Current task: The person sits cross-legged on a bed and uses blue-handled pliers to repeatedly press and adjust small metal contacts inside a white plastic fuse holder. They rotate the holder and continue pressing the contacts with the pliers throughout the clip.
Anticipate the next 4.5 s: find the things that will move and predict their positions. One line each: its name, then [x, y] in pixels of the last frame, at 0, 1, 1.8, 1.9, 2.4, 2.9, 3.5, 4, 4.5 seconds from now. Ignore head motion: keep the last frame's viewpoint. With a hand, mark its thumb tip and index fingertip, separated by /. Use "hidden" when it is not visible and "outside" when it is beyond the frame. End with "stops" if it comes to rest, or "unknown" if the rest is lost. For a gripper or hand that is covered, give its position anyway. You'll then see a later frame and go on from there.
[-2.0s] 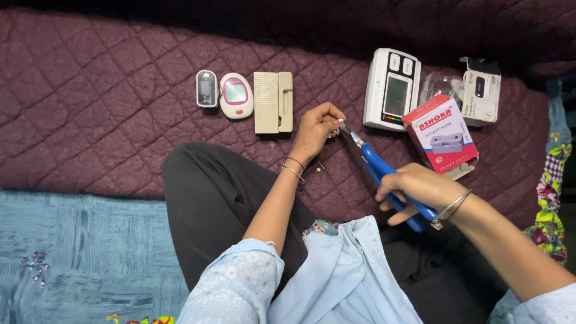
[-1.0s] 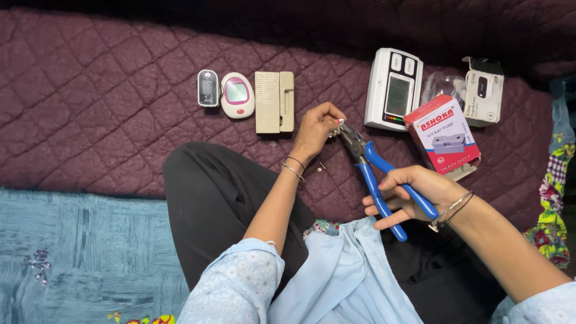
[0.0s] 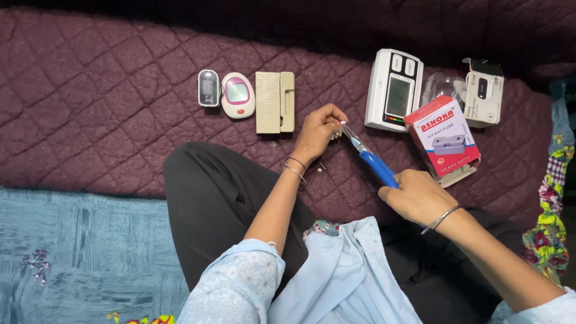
blue-handled pliers: [372, 160] [373, 163] [363, 146] stops
right hand: [387, 194]/[404, 204] [381, 187]/[391, 201] [346, 130]/[343, 132] [348, 126]/[342, 131] [348, 126]/[347, 127] [354, 119]/[357, 122] [356, 122]/[352, 123] [360, 123]/[362, 125] [358, 125]/[359, 120]

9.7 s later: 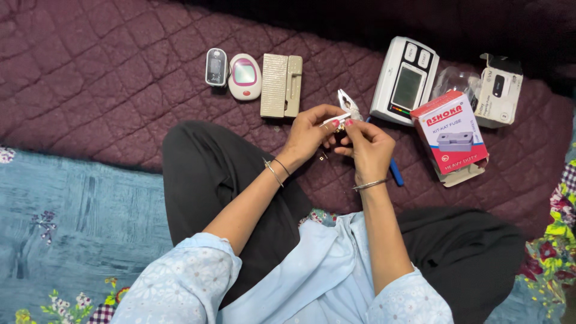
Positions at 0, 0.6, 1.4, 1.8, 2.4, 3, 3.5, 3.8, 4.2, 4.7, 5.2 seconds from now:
right hand: [349, 123]/[346, 122] [348, 125]/[348, 125] [350, 126]/[349, 120] [349, 125]/[347, 118] [349, 125]/[352, 119] [350, 123]/[351, 121] [351, 125]/[352, 122] [352, 126]/[350, 125] [351, 127]/[351, 125] [349, 127]/[351, 123] [354, 130]/[358, 122]

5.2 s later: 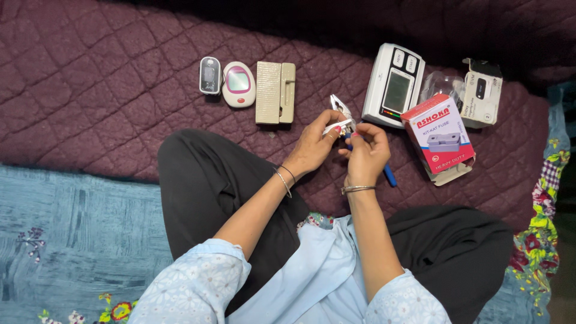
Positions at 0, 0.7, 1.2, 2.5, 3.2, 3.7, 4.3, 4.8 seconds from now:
right hand: [355, 133]/[359, 125] [350, 129]/[348, 128] [351, 130]/[349, 130] [358, 138]/[357, 128] [358, 139]/[360, 132] [354, 145]/[351, 132] [362, 149]/[358, 139] [360, 161]/[365, 146]

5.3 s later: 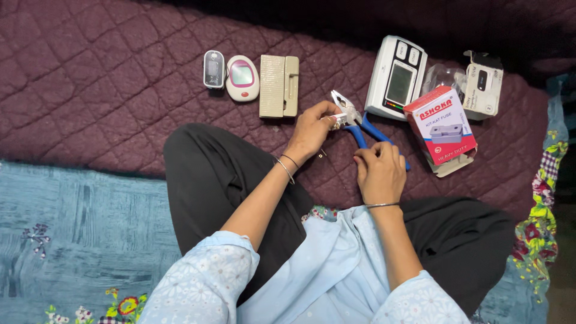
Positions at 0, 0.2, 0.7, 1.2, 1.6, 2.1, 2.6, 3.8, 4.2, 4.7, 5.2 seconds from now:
white fuse holder: [337, 120] [340, 123] [344, 129] [345, 132] [328, 109] [330, 115] [334, 115] [333, 114] [338, 118] [336, 121] [335, 125]
small brass screw: hidden hidden hidden hidden [336, 129] hidden hidden [337, 149] stops
left hand: [333, 119]/[339, 114] [335, 122]/[343, 118] [339, 126]/[345, 123] [340, 128]/[346, 126] [320, 106]/[328, 106] [323, 104]/[336, 110] [335, 110]/[342, 107] [335, 126]/[342, 104] [340, 127]/[344, 107] [329, 125]/[338, 114] [330, 136]/[335, 104]
right hand: [355, 159]/[358, 155] [353, 155]/[357, 152] [350, 140]/[358, 125] [351, 139]/[352, 129] [359, 143]/[356, 130] [335, 137]/[338, 132] [339, 154]/[340, 151] stops

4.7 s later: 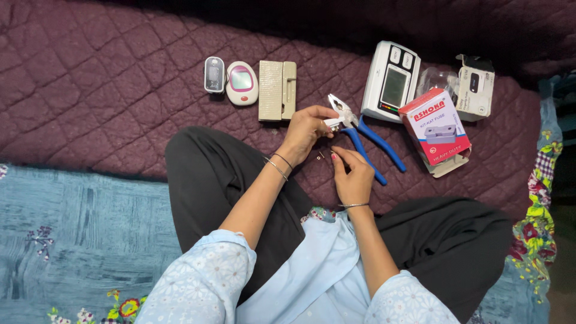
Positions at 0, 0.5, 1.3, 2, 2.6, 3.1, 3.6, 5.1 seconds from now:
left hand: [327, 127]/[335, 116] [328, 137]/[333, 106] stops
right hand: [334, 155]/[335, 147] [336, 156]/[336, 148] [339, 155]/[343, 150] [344, 155]/[348, 150] [345, 142]/[348, 138] [345, 140]/[347, 138] [350, 136]/[351, 135] [351, 138]/[348, 138]

